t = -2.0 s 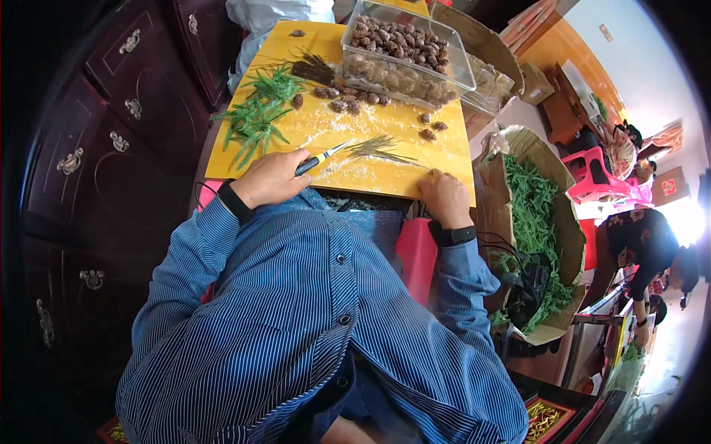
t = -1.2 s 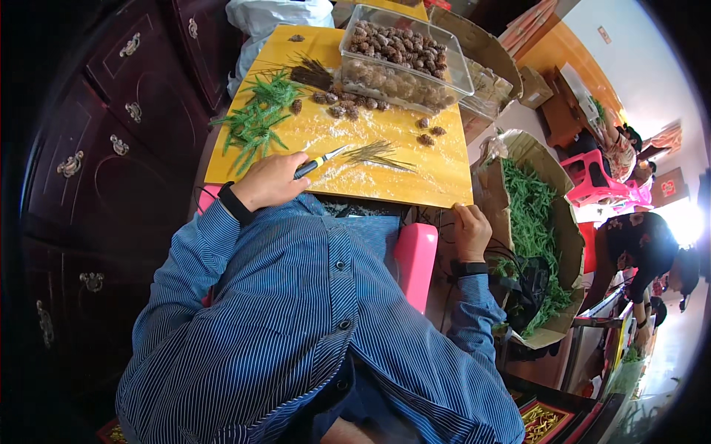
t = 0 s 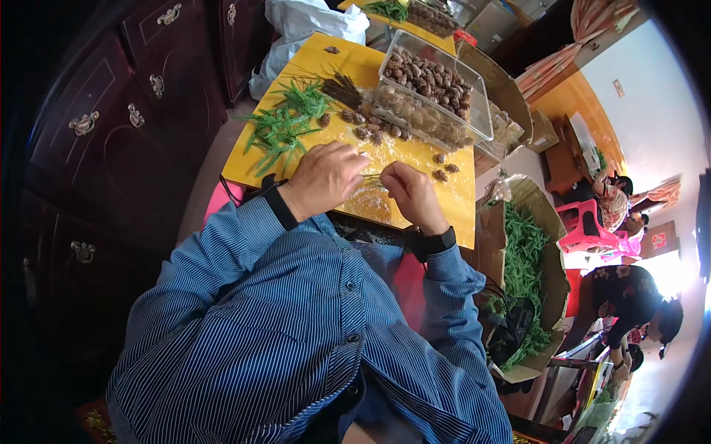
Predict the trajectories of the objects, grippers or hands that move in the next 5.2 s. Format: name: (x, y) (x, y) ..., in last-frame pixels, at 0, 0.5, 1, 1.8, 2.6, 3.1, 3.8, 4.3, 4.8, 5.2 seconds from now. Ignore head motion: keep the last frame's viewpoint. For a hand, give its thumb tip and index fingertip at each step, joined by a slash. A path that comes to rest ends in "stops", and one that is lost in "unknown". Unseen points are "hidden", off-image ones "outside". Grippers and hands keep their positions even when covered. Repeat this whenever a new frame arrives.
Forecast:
small brown pine cone: (405, 135) (407, 135) (399, 152) (380, 192) (379, 198) stops
left hand: (362, 176)/(358, 164) (350, 177)/(344, 178) (348, 174)/(345, 174) (364, 196)/(360, 197) (363, 203)/(359, 202) stops
right hand: (390, 178)/(389, 179) (408, 141)/(409, 133) (410, 149)/(411, 141) (391, 198)/(385, 180) (388, 203)/(382, 187) (379, 207)/(382, 189) (387, 199)/(377, 188) (387, 195)/(377, 187) (393, 195)/(384, 186) (393, 195)/(384, 186)

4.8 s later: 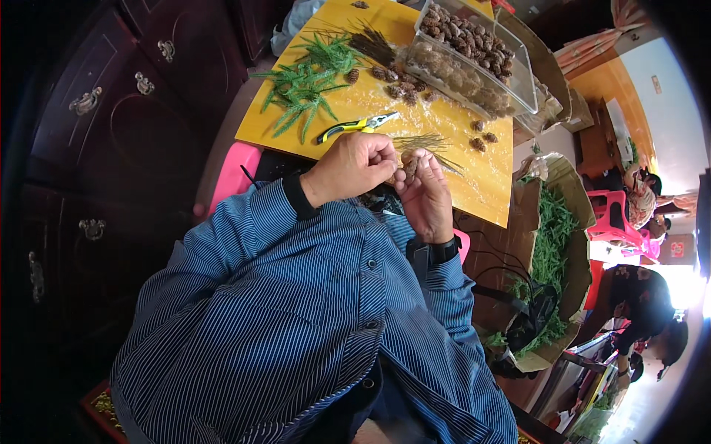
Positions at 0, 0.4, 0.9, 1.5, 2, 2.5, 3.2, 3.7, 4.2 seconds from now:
small brown pine cone: (410, 164) (410, 166) (411, 165) (409, 173) (404, 174) (397, 183) (396, 188) (388, 177) hidden
left hand: (390, 164)/(386, 168) (389, 165)/(384, 168) (392, 168)/(388, 171) (392, 164)/(385, 165) (389, 160)/(386, 153) (389, 161)/(385, 155) (396, 175)/(402, 168) (389, 162)/(388, 163) (389, 156)/(389, 157)
right hand: (427, 162)/(417, 151) (427, 162)/(417, 152) (429, 161)/(418, 154) (428, 165)/(415, 158) (420, 161)/(406, 161) (410, 166)/(397, 171) (408, 170)/(394, 179) (391, 174)/(383, 167) (389, 173)/(382, 171)

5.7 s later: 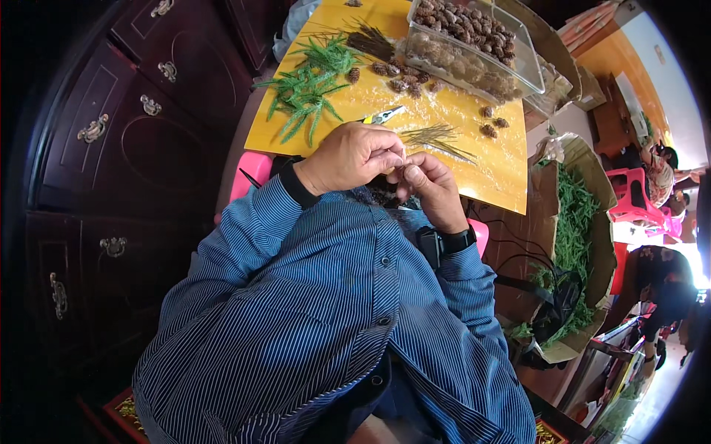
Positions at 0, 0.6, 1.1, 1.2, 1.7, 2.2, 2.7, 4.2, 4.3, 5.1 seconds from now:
yellow and black pliers: (373, 119) (373, 119) (373, 123) (374, 121) (388, 139) (402, 157) (404, 161) stops
small brown pine cone: (398, 174) (410, 174) (438, 167) (447, 164) (476, 166) (462, 164) (457, 164) hidden hidden (442, 169)
thin brown wire: (403, 163) hidden hidden hidden (486, 142) (472, 140) (466, 141) (454, 148) (454, 148) (463, 152)
left hand: (395, 160)/(394, 157) (396, 158)/(397, 155) (367, 142)/(359, 124) (364, 145)/(355, 125) (369, 156)/(366, 141) (382, 171)/(394, 145) (380, 175)/(397, 145) (378, 173)/(386, 148) (379, 173)/(386, 148) (372, 173)/(382, 153)
right hand: (412, 166)/(399, 166) (426, 160)/(408, 166) (453, 157)/(436, 154) (463, 156)/(445, 152) (490, 157)/(474, 148) (480, 159)/(460, 153) (475, 158)/(458, 152) (448, 155)/(455, 159) (448, 156)/(456, 159) (454, 162)/(442, 159)

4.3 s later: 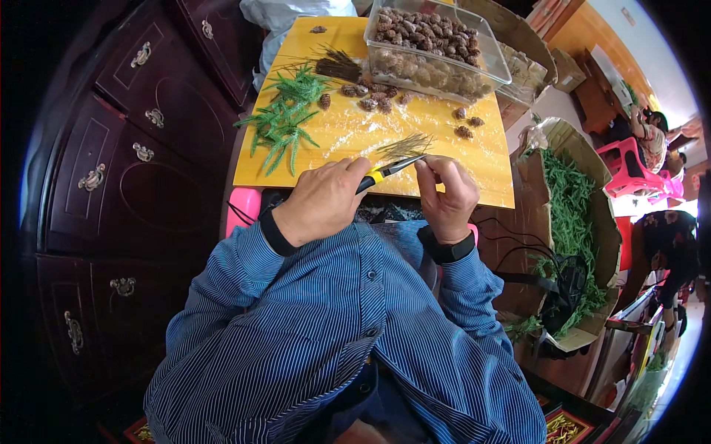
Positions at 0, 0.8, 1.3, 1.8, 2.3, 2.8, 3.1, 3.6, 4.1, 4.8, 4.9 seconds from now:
yellow and black pliers: (377, 175) (374, 178) (380, 178) (374, 176) (372, 175) (350, 153) (348, 147) (355, 141) (353, 142) (343, 138) (343, 138)
small brown pine cone: hidden (418, 178) (430, 166) (424, 167) (427, 166) (436, 164) (445, 158) (479, 136) (468, 130) stops
left hand: (358, 192)/(361, 167) (352, 192)/(358, 172) (364, 197)/(369, 170) (357, 192)/(363, 170) (359, 192)/(360, 168) (346, 174)/(332, 150) (346, 169)/(331, 148) (355, 163)/(341, 143) (357, 163)/(344, 139) (391, 180)/(394, 162) (390, 180)/(391, 162)
right hand: (421, 164)/(429, 166) (428, 169)/(417, 168) (422, 168)/(433, 162) (428, 164)/(429, 150) (429, 162)/(422, 157) (446, 158)/(434, 147) (454, 154)/(444, 147) (477, 134)/(482, 130) (476, 136)/(479, 131) (440, 164)/(441, 153) (437, 157)/(438, 145)

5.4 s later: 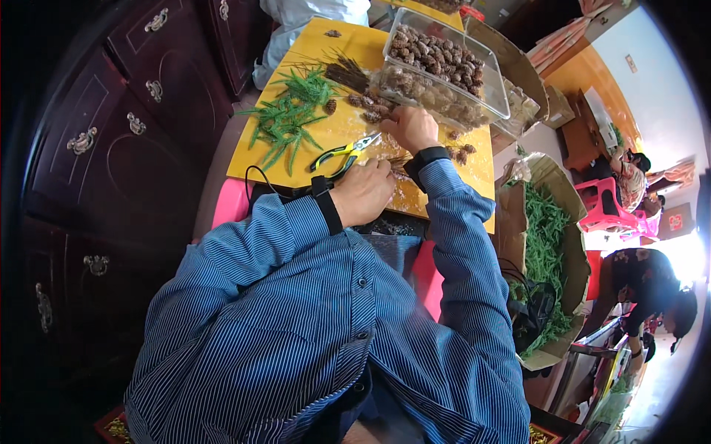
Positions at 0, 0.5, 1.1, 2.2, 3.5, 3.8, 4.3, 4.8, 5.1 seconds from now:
small brown pine cone: (388, 121) (438, 130) (430, 177) (435, 169) (427, 179) (423, 179) (422, 185) stops
thin brown wire: hidden hidden hidden (411, 148) (419, 172) (415, 173) (414, 180) (425, 169) (426, 173)
left hand: (385, 199)/(384, 183) (374, 204)/(377, 187) (384, 170)/(381, 162) (392, 152)/(387, 152) (411, 182)/(405, 179) stops
right hand: (389, 124)/(393, 120) (435, 135)/(442, 138) (427, 185)/(430, 170) (427, 176)/(427, 164) (424, 188)/(428, 166) (420, 189)/(425, 168) (423, 192)/(415, 173) (436, 183)/(417, 174) (434, 183)/(412, 180)

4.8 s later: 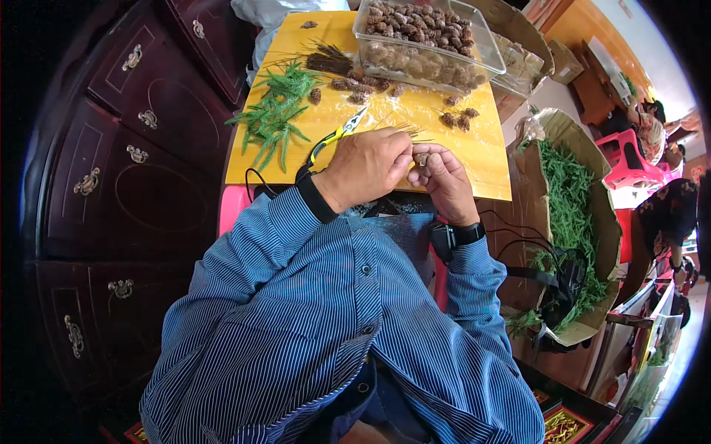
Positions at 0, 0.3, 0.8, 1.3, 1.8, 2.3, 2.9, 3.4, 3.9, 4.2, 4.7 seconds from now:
small brown pine cone: (421, 160) (418, 164) (423, 169) (419, 180) (423, 195) (411, 180) (401, 168) (391, 173) hidden hidden hidden
thin brown wire: (421, 141) (422, 145) (427, 146) (418, 163) (414, 165) (410, 166) (398, 153) (391, 161) (389, 164) (387, 167) (395, 160)
left hand: (406, 157)/(401, 154) (404, 158)/(399, 151) (405, 153)/(405, 138) (417, 165)/(425, 158) (421, 191)/(434, 168) (409, 172)/(407, 167) (396, 147)/(393, 151) (386, 152)/(382, 149) (382, 153)/(377, 152) (381, 155)/(376, 155) (384, 146)/(380, 149)
right hand: (436, 154)/(416, 148) (434, 155)/(410, 155) (439, 156)/(416, 159) (433, 163)/(412, 172) (436, 178)/(412, 194) (420, 164)/(399, 177) (398, 166)/(394, 167) (390, 170)/(387, 173) (386, 176)/(382, 185) (385, 180)/(380, 190) (393, 173)/(386, 188)

